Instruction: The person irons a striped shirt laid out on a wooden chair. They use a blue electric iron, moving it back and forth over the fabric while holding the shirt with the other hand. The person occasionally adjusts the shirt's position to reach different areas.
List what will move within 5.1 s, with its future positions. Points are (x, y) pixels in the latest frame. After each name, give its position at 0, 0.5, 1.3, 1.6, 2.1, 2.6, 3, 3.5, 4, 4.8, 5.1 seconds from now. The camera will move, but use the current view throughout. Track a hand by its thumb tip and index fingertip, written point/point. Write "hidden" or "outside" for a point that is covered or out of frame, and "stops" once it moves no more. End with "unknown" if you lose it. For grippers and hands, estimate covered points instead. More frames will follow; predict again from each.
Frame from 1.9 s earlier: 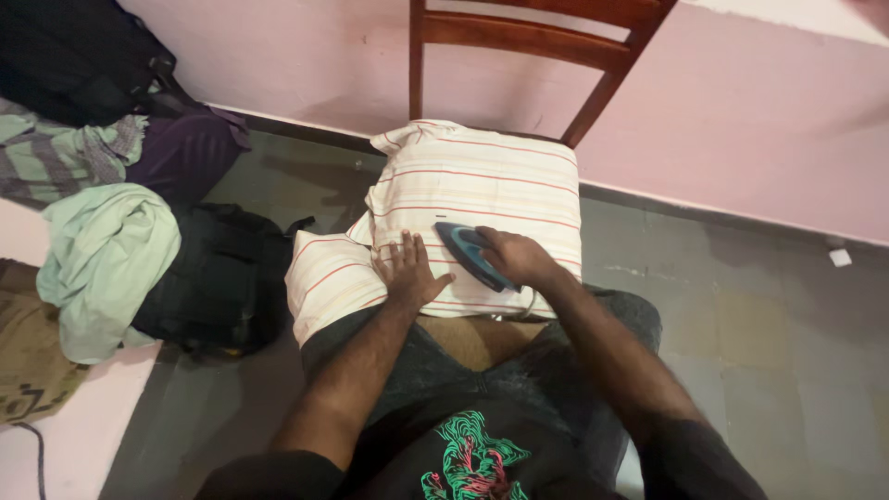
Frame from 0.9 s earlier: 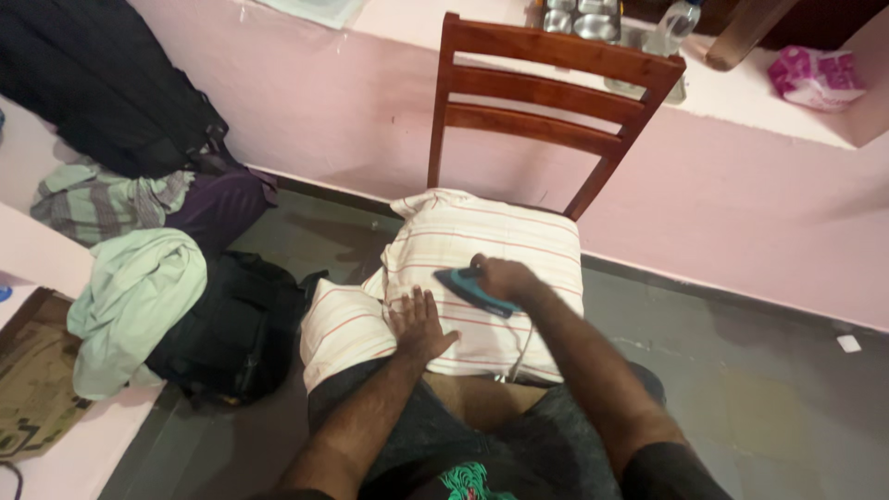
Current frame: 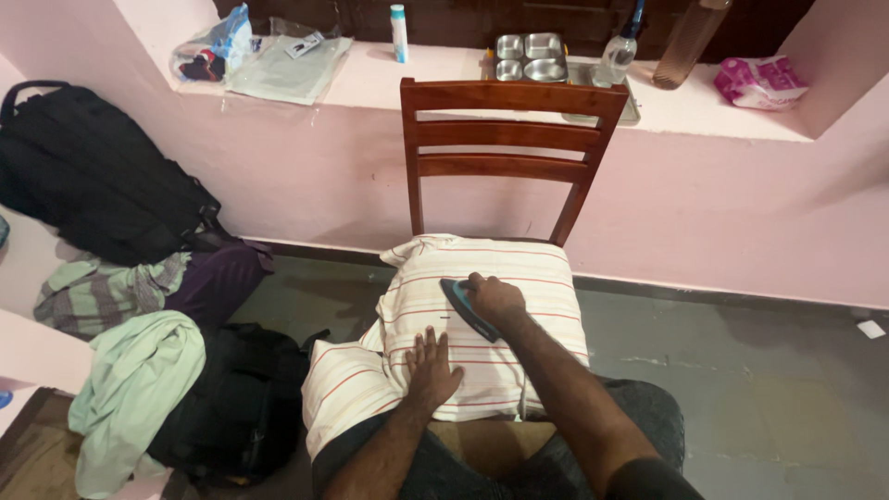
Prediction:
blue electric iron: (469, 307) (466, 322) (474, 327) (477, 318) (484, 326) (498, 323) (522, 307) (525, 308) (522, 307) (573, 315) (546, 322)
right hand: (468, 294)/(474, 286) (469, 312)/(478, 298) (476, 321)/(478, 308) (477, 304)/(489, 298) (489, 316)/(496, 305) (503, 310)/(511, 304) (527, 289)/(542, 291) (535, 306)/(535, 290) (535, 304)/(541, 286) (587, 305)/(585, 300) (565, 316)/(565, 303)

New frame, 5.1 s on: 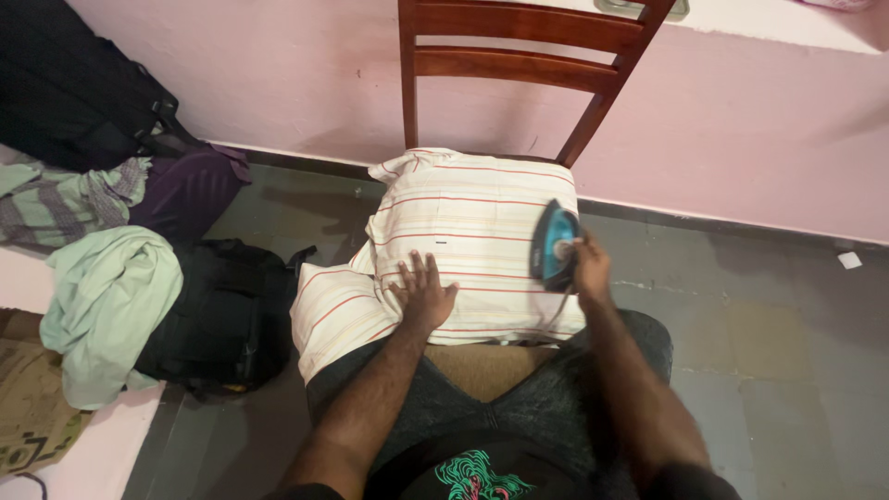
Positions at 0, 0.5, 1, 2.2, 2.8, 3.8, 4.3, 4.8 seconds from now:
blue electric iron: (556, 246) (460, 257) (561, 273) (484, 265) (575, 277) (449, 264) (525, 267) (558, 274)
left hand: (457, 286)/(428, 254) (441, 279)/(419, 247) (457, 295)/(431, 257) (442, 270)/(427, 253) (447, 279)/(433, 262) (431, 264)/(424, 257) (440, 270)/(425, 256) (438, 267)/(426, 257)
right hand: (577, 241)/(577, 227) (463, 255)/(473, 228) (572, 278)/(587, 267) (493, 265)/(501, 239) (593, 276)/(601, 260) (455, 273)/(463, 239) (534, 274)/(552, 249) (569, 280)/(586, 257)

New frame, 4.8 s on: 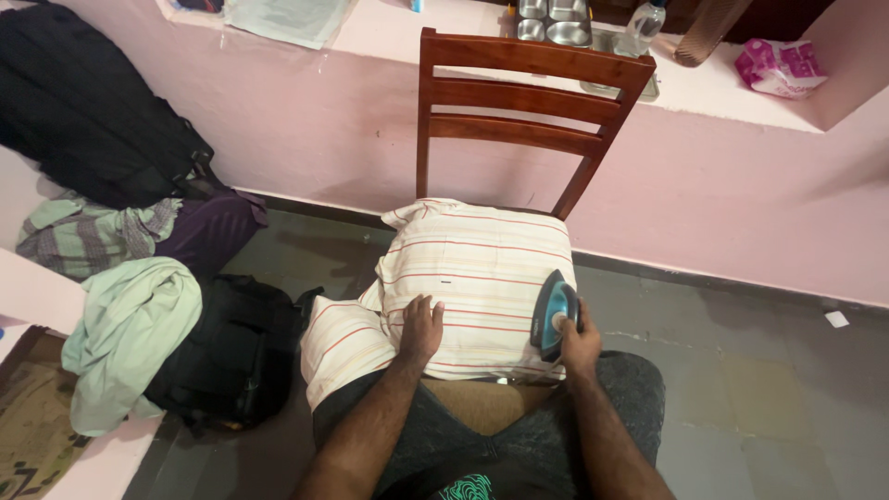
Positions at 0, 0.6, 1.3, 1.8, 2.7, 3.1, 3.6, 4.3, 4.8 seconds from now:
blue electric iron: (554, 314) (494, 298) (494, 296) (554, 312) (451, 303) (514, 298) (553, 308) (449, 296) (517, 300)
right hand: (565, 319)/(580, 299) (508, 311)/(515, 286) (507, 302)/(514, 276) (567, 314)/(582, 296) (460, 307)/(462, 278) (524, 303)/(534, 280) (564, 316)/(579, 296) (460, 301)/(466, 273) (532, 308)/(540, 284)

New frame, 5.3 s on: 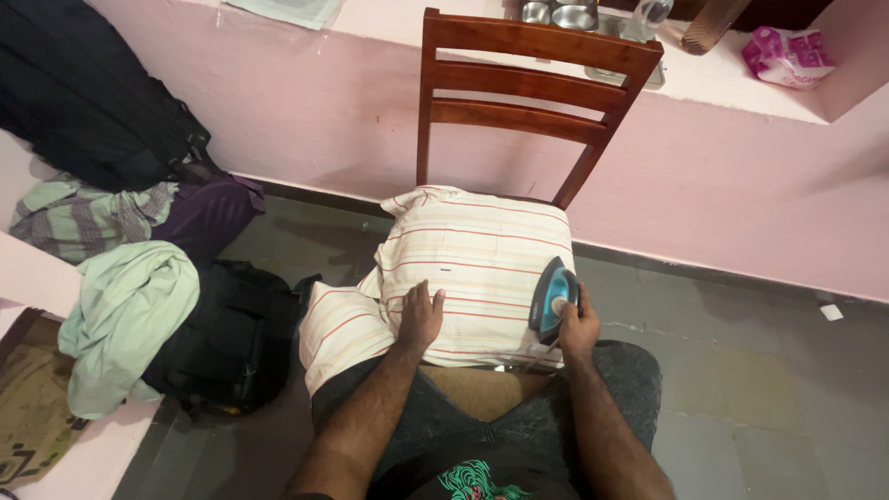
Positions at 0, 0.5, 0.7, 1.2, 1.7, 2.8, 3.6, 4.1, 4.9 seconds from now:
blue electric iron: (553, 299) (476, 294) (447, 292) (501, 291) (546, 300) (493, 281) (559, 300) (469, 289) (544, 298)
right hand: (567, 306)/(581, 286) (492, 303)/(496, 277) (457, 297)/(458, 270) (511, 298)/(520, 275) (551, 309)/(570, 288) (501, 288)/(506, 261) (566, 308)/(579, 287) (483, 300)/(481, 271) (553, 307)/(565, 284)

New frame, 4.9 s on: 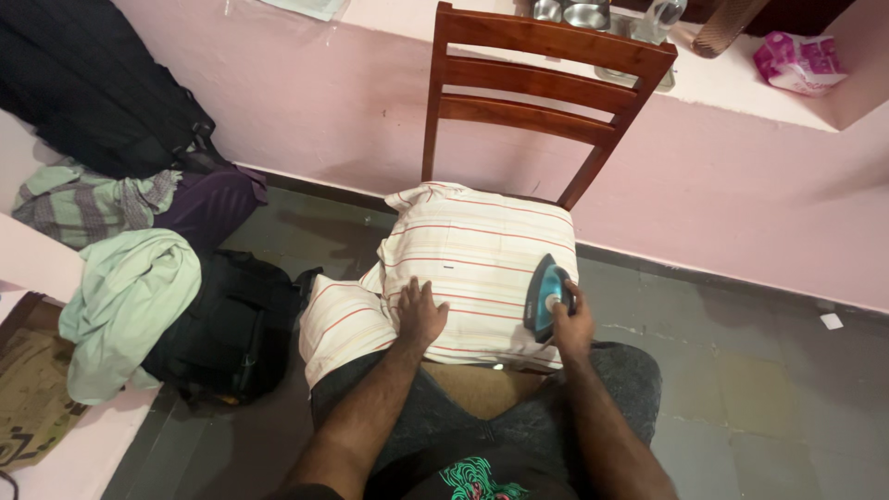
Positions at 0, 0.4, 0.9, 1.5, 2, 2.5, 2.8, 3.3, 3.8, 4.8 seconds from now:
blue electric iron: (547, 296) (553, 295) (470, 287) (509, 289) (549, 296) (462, 286) (460, 281) (551, 297) (560, 300) (485, 279)
left hand: (447, 306)/(427, 281) (445, 305)/(427, 280) (428, 296)/(422, 280) (435, 302)/(423, 281) (437, 303)/(423, 282) (430, 301)/(425, 281) (431, 302)/(425, 279) (462, 319)/(455, 289) (461, 315)/(445, 284) (444, 304)/(421, 278)
right hand: (557, 305)/(569, 282) (561, 306)/(574, 286) (484, 300)/(486, 272) (520, 299)/(530, 273) (555, 304)/(572, 281) (474, 299)/(474, 270) (471, 288)/(471, 259) (558, 306)/(573, 282) (566, 311)/(582, 290) (493, 288)/(501, 261)

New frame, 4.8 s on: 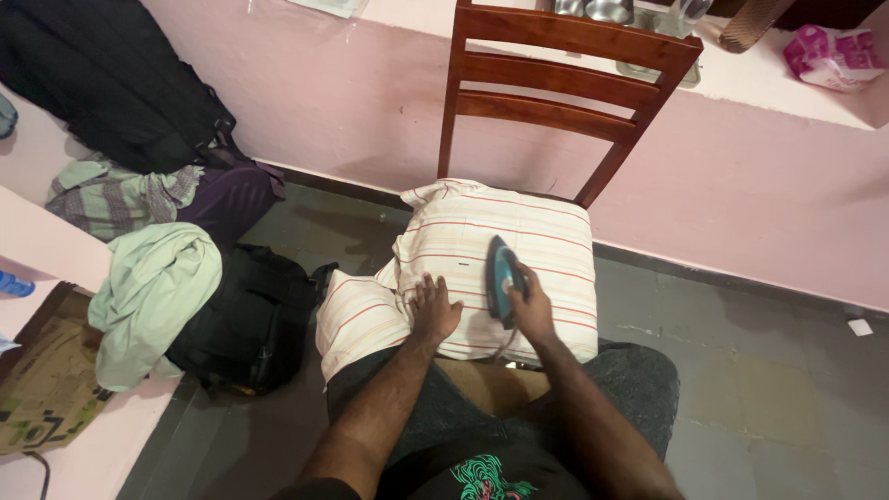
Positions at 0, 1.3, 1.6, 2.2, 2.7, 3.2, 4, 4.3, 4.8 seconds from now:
blue electric iron: (504, 279) (518, 305) (471, 299) (533, 315) (583, 328) (550, 307) (535, 275) (552, 276) (526, 276)
left hand: (461, 303)/(438, 277) (455, 296)/(441, 275) (442, 281)/(438, 278) (463, 304)/(448, 289) (454, 305)/(435, 288) (454, 307)/(434, 293) (466, 316)/(446, 283) stops
right hand: (512, 289)/(521, 262) (528, 323)/(541, 302) (477, 324)/(487, 290) (537, 330)/(556, 297) (588, 337)/(615, 321) (553, 313)/(572, 291) (545, 267)/(555, 248) (561, 266)/(575, 250) (534, 269)/(540, 245)

